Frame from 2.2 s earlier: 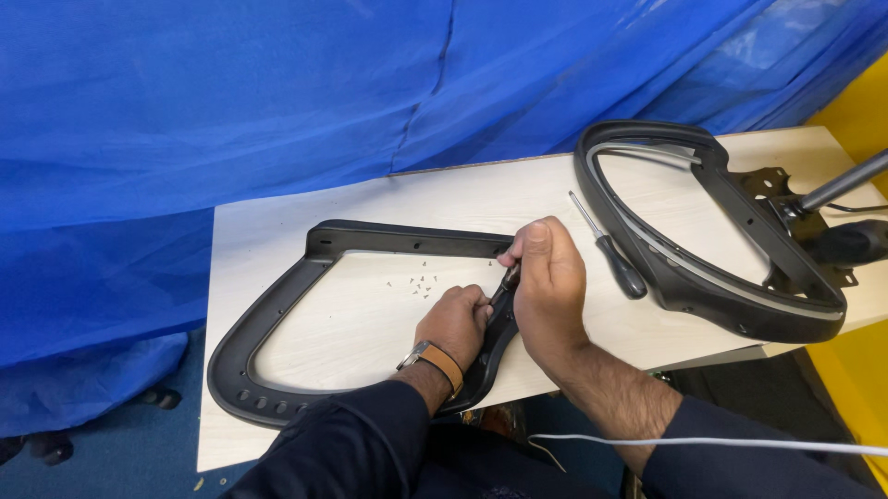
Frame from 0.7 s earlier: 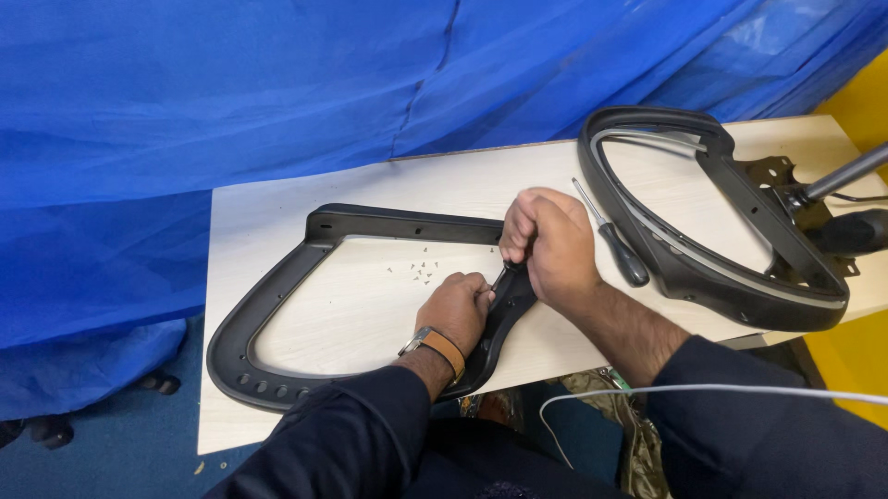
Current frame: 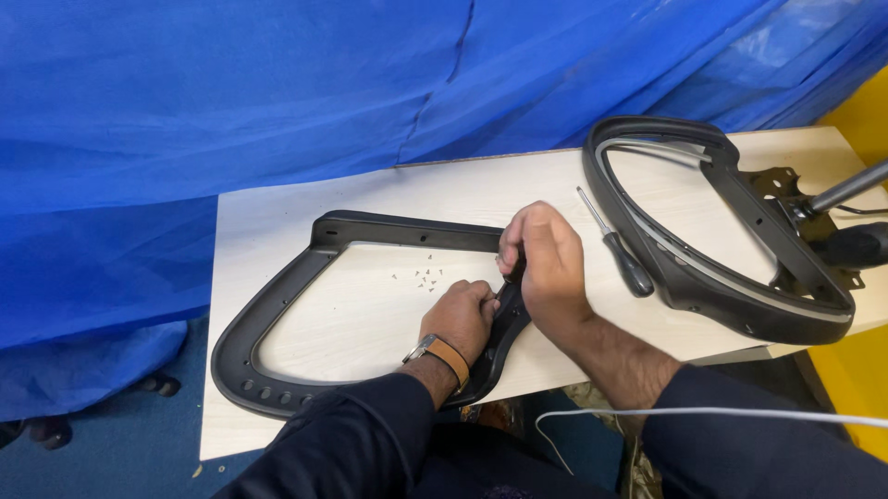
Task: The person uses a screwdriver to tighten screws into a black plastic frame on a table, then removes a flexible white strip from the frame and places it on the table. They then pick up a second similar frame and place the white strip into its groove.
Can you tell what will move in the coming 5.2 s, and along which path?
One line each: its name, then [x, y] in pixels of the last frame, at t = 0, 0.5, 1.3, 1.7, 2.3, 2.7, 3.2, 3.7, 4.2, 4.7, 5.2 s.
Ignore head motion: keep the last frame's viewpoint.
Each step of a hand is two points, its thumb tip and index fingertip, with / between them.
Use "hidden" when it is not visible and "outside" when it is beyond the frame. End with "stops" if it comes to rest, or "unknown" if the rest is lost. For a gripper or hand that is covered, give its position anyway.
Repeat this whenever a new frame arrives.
red and black screwdriver: [516, 270] [517, 276] [520, 268] [505, 278] [495, 290] [527, 279] stops
right hand: [536, 214]/[515, 244] [524, 214]/[525, 256] [551, 229]/[536, 239] [515, 233]/[503, 247] [470, 275]/[477, 288] [540, 291]/[544, 270] [528, 265]/[544, 237] [530, 253]/[552, 243] [531, 280]/[554, 260] [532, 275]/[570, 274] [544, 265]/[569, 264]

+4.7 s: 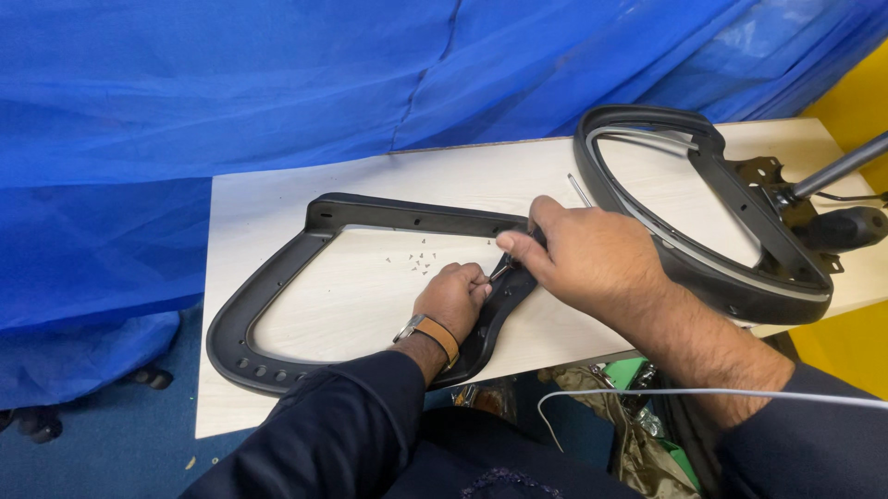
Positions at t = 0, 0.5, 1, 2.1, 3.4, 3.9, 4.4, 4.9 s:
right hand: [524, 248]/[560, 248] [535, 238]/[559, 238] [524, 232]/[534, 212] [507, 249]/[514, 223] [524, 231]/[527, 196] [506, 232]/[533, 218] [529, 241]/[519, 200] [521, 241]/[520, 195]

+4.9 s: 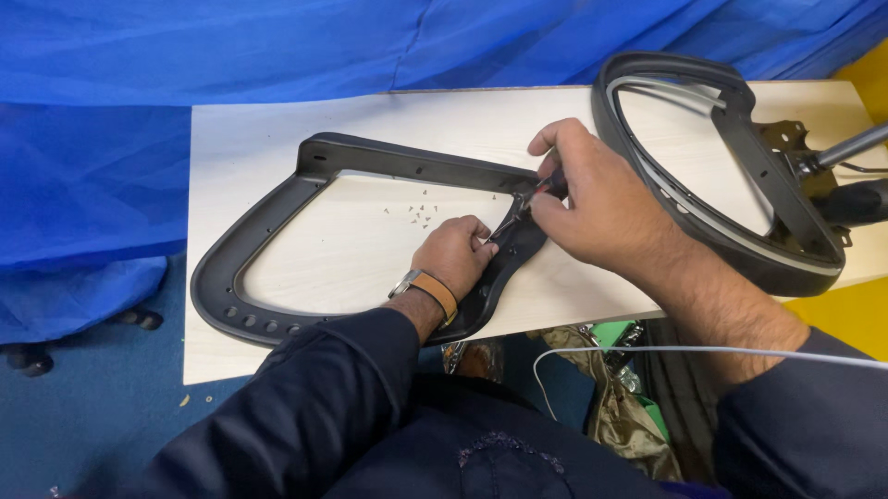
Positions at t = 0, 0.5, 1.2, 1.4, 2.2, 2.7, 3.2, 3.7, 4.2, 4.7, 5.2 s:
red and black screwdriver: [527, 202] [518, 201] [551, 191] [556, 194] [573, 182] [590, 180] [606, 172] [580, 184] [572, 190] [539, 197] [534, 200]
small metal screw: hidden hidden hidden [467, 231] hidden hidden [380, 224] stops
left hand: [495, 250]/[483, 241] [491, 248]/[483, 241] [481, 239]/[473, 241] [474, 231]/[466, 235] [414, 214]/[420, 200] [407, 218]/[404, 202] [509, 307]/[477, 245] [448, 326]/[456, 274] [518, 273]/[484, 245] [536, 278]/[487, 232] [531, 276]/[492, 232]
right hand: [535, 195]/[538, 144] [529, 191]/[525, 165] [572, 186]/[575, 165] [574, 192]/[577, 171] [603, 180]/[608, 161] [621, 176]/[626, 157] [632, 164]/[647, 139] [601, 177]/[611, 151] [582, 181]/[590, 157] [535, 192]/[561, 183] [541, 206]/[530, 203]

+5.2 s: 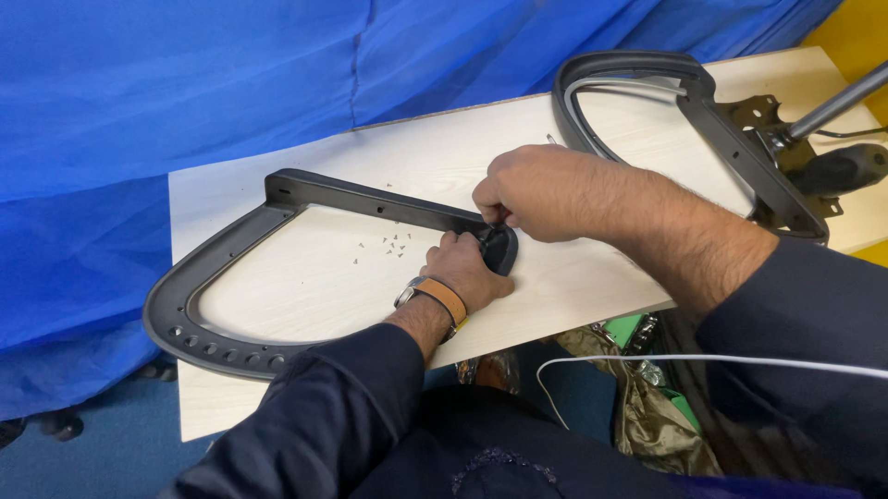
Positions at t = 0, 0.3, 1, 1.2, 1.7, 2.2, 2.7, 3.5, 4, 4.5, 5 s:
left hand: [513, 292]/[472, 251] [517, 290]/[469, 243] [514, 291]/[475, 247] [515, 292]/[472, 243] [513, 289]/[483, 242] [516, 256]/[494, 231] [494, 227]/[492, 235] [497, 234]/[493, 247] [528, 300]/[471, 252] [506, 298]/[480, 275] [507, 295]/[480, 271]
right hand: [506, 224]/[497, 222] [475, 178]/[506, 168] [509, 215]/[516, 204] [518, 219]/[514, 209] [508, 213]/[550, 222] [509, 216]/[500, 207] [479, 179]/[483, 142] [491, 200]/[545, 185] [505, 216]/[527, 198] [487, 173]/[511, 170] [491, 145]/[498, 193]

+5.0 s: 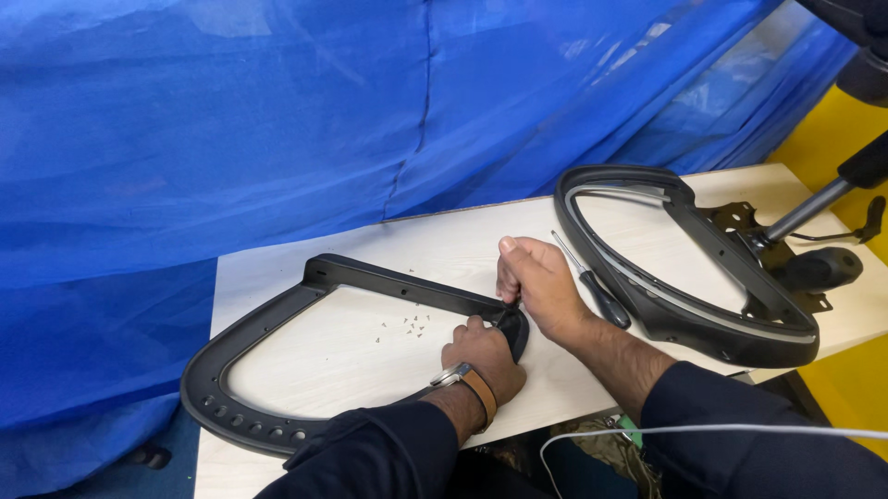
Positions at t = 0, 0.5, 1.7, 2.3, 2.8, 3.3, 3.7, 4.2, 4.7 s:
right hand: [505, 237]/[511, 279] [501, 276]/[524, 276] [526, 230]/[538, 278] [512, 285]/[529, 278] [523, 272]/[541, 264] [514, 283]/[551, 290] [524, 294]/[498, 281] [518, 290]/[492, 264] [511, 289]/[492, 252]

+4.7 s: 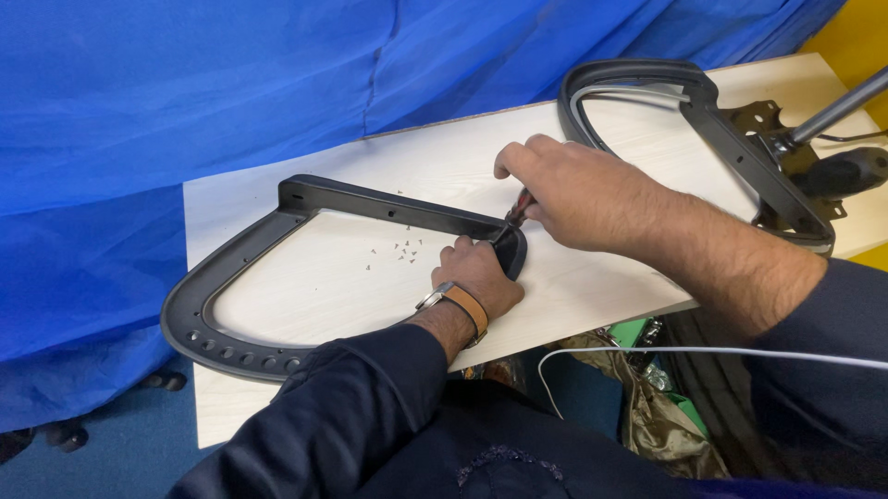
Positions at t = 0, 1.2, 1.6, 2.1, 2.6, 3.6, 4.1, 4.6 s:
red and black screwdriver: [520, 208] [523, 212] [518, 209] [518, 215] [508, 209] [519, 202] [589, 201] [616, 231]
left hand: [516, 295]/[485, 266] [514, 294]/[484, 259] [514, 295]/[483, 262] [515, 294]/[483, 260] [516, 294]/[483, 261] [536, 287]/[476, 260] [487, 254]/[488, 243] [487, 243]/[485, 246]
right hand: [512, 209]/[491, 168] [520, 185]/[535, 179] [504, 188]/[521, 159] [515, 184]/[524, 179] [503, 189]/[517, 178] [512, 184]/[537, 190] [618, 176]/[614, 191] [660, 217]/[645, 235]

